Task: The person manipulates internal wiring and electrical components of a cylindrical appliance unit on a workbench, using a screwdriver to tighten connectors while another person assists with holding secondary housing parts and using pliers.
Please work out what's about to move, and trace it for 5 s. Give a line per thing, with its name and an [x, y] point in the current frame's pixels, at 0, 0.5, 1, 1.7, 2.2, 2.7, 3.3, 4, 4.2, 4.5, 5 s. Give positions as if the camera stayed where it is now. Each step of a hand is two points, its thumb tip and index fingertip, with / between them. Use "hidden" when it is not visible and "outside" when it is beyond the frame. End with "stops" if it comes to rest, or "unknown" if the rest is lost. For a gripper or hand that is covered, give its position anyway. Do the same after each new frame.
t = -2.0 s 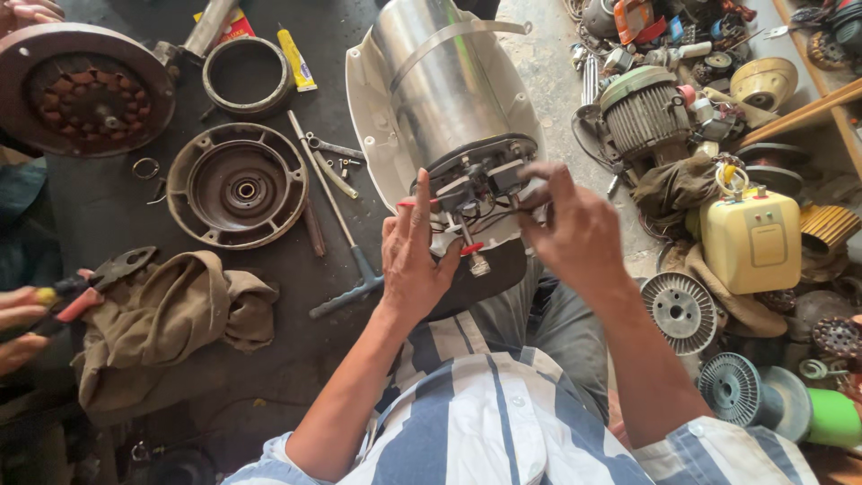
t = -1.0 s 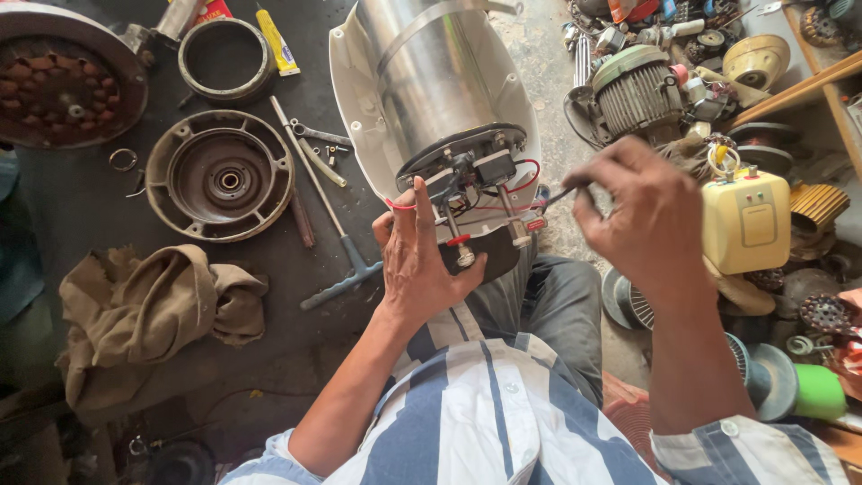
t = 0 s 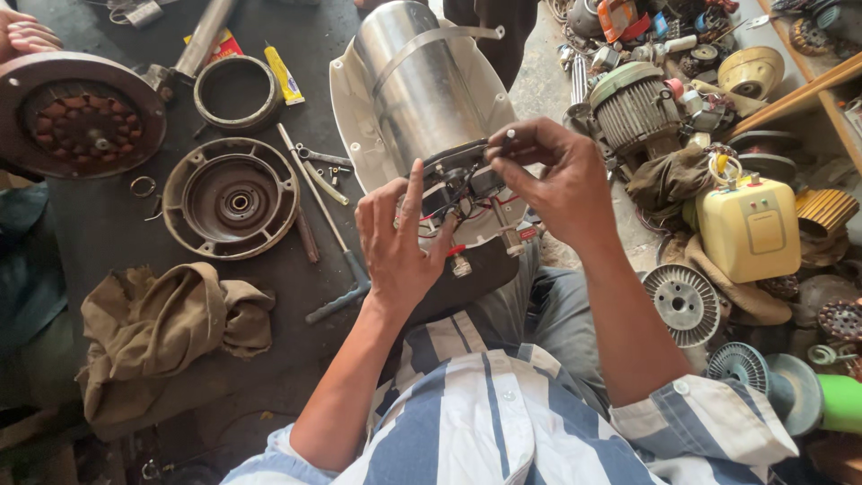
steel water heater tank with wiring in white housing: [431, 116] [434, 117] [441, 109] [449, 121] [454, 115] [454, 115] [447, 109] [450, 108] [447, 106] [445, 104] [448, 87]
small blue screwdriver: hidden hidden hidden hidden hidden hidden [571, 244] [571, 214] [571, 205] [571, 191] hidden
left hand: [450, 220]/[415, 163] [432, 213]/[410, 161] [438, 223]/[417, 174] [451, 219]/[424, 166] [436, 184]/[400, 118] [477, 161]/[493, 93] [482, 163]/[509, 107] [470, 204]/[445, 130] [461, 215]/[408, 134] [452, 195]/[404, 133] [461, 171]/[469, 144]
right hand: [493, 160]/[493, 142] [490, 220]/[486, 210] [490, 226]/[482, 214] [465, 216]/[466, 206] [507, 207]/[500, 196] [475, 217]/[476, 207] [479, 215]/[477, 209] [502, 235]/[477, 223] [504, 241]/[463, 221] [500, 262]/[467, 221] [476, 214]/[475, 208]

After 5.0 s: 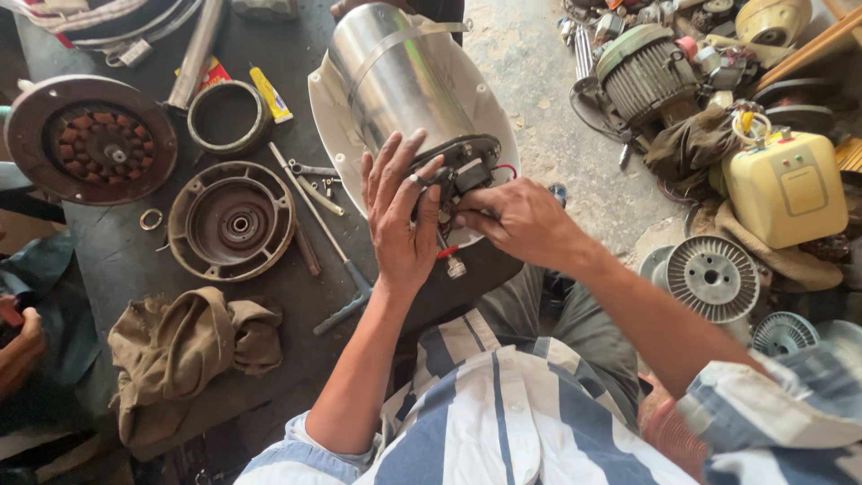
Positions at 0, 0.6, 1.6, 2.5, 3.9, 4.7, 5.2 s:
steel water heater tank with wiring in white housing: [407, 102] [410, 107] [402, 122] stops
left hand: [433, 183]/[437, 155] [441, 163]/[457, 167] [411, 231]/[395, 183] [411, 264]/[382, 213] [426, 286]/[450, 244] [469, 283]/[404, 212] [471, 268]/[399, 210]
right hand: [460, 222]/[460, 215] [461, 213]/[461, 204] [447, 216]/[454, 204] [456, 267]/[463, 237] [476, 278]/[447, 233] [472, 266]/[435, 240] [506, 235]/[491, 227]

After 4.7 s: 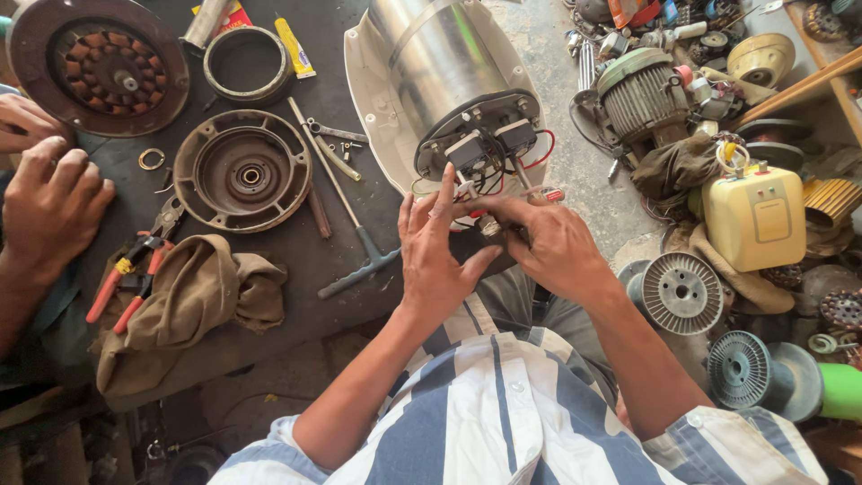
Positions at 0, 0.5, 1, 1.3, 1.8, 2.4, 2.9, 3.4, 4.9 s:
left hand: [496, 250]/[448, 167] [499, 236]/[442, 165] [501, 234]/[437, 165] [501, 234]/[435, 164] [499, 233]/[434, 164] [501, 229]/[431, 159] [501, 233]/[435, 161] [498, 240]/[442, 165] [497, 237]/[441, 165]
right hand: [503, 232]/[471, 201] [538, 206]/[524, 197] [580, 146]/[570, 147] [612, 110]/[601, 117] [503, 218]/[509, 200] [512, 194]/[516, 184] [555, 141]/[536, 130] [512, 138]/[517, 112] [547, 186]/[573, 114]

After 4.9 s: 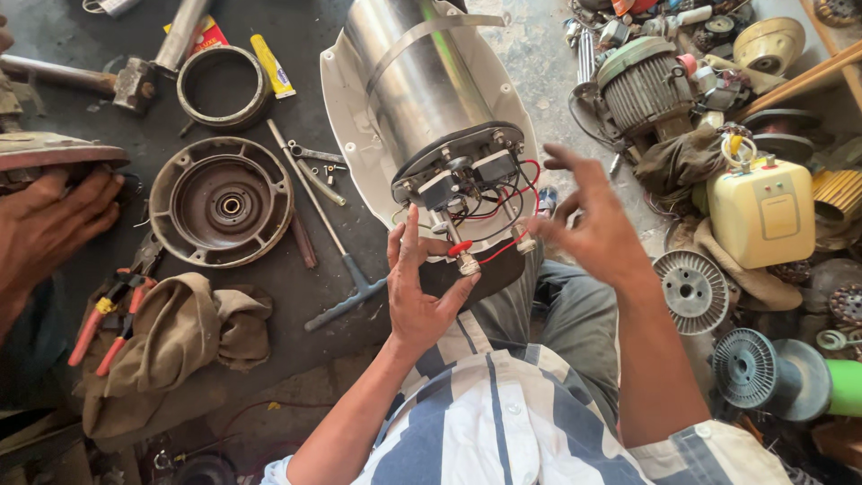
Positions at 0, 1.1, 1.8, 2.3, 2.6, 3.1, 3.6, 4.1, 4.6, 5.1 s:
left hand: [476, 275]/[414, 206] [483, 284]/[428, 205] [427, 200]/[394, 122] [416, 203]/[393, 126] [411, 201]/[390, 128] [416, 197]/[391, 127] [416, 197]/[391, 115] [376, 132]/[338, 49] [390, 158]/[351, 75] [387, 77]/[359, 27]
right hand: [525, 225]/[553, 146] [534, 261]/[554, 149] [538, 257]/[544, 119] [541, 253]/[545, 112] [543, 250]/[541, 110] [542, 247]/[543, 115] [541, 255]/[538, 124] [571, 201]/[581, 149] [506, 71]/[498, 34] [578, 133]/[575, 104]

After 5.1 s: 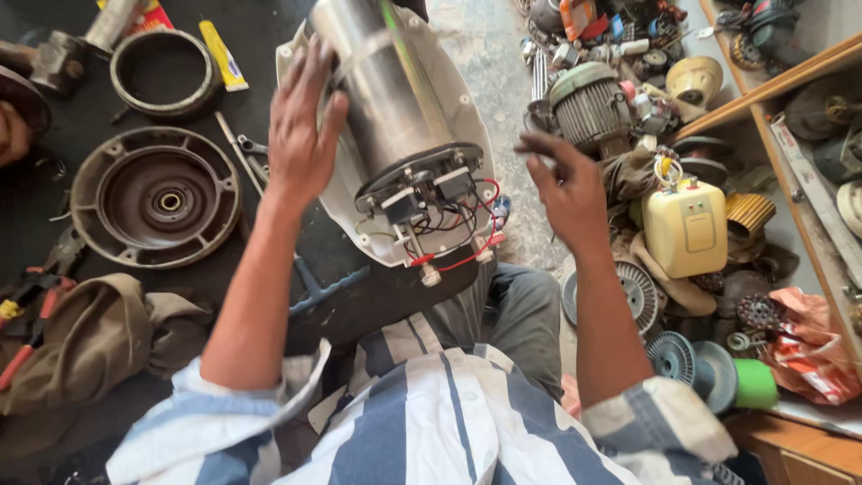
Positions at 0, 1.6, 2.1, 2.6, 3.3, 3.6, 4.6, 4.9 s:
steel water heater tank with wiring in white housing: [393, 121] [394, 133] [393, 137] [397, 140] [397, 133] [397, 131] [420, 115] [413, 114]
small blue screwdriver: hidden [487, 262] [494, 279] hidden hidden hidden hidden hidden
right hand: [528, 163]/[525, 135] [473, 275]/[473, 244] [463, 281]/[468, 234] [467, 272]/[465, 245] [466, 271]/[463, 244] [468, 266]/[465, 239] [486, 250]/[509, 215] [496, 244]/[514, 207]

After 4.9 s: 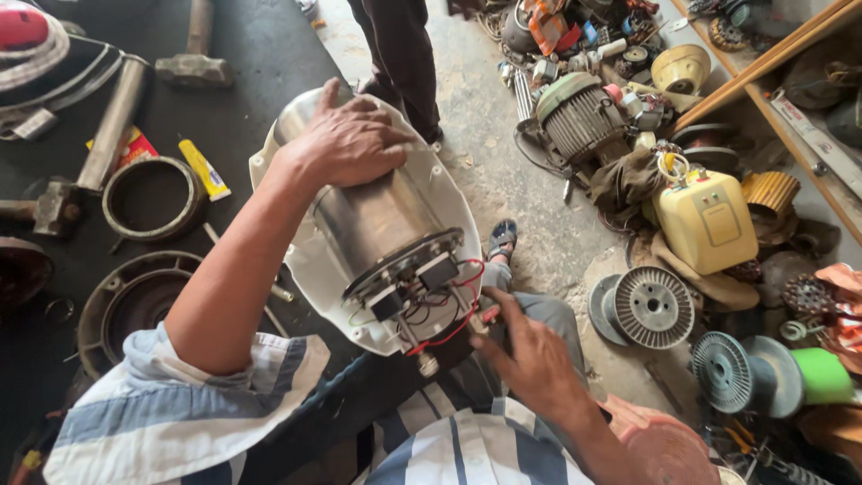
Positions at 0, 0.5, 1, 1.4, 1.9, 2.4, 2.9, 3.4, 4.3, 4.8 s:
steel water heater tank with wiring in white housing: [374, 216] [369, 220] [366, 224] [358, 223] [357, 223] [362, 226] [362, 225] stops
small blue screwdriver: hidden hidden hidden hidden hidden [486, 285] [480, 283] [467, 301] [477, 289] [466, 311]
left hand: [400, 154]/[409, 137] [396, 161]/[403, 154] [387, 155]/[404, 126] [384, 177]/[409, 127] [381, 171]/[402, 124] [389, 178]/[401, 148] [389, 179]/[398, 152] [391, 177]/[399, 149] stops
right hand: [478, 332]/[492, 285] [431, 169]/[425, 142] [409, 181]/[408, 165] [404, 178]/[395, 150] [440, 190]/[433, 159] [470, 289]/[462, 270] [460, 281]/[452, 267] [432, 304]/[430, 295] [448, 293]/[457, 284] [422, 311]/[432, 293]

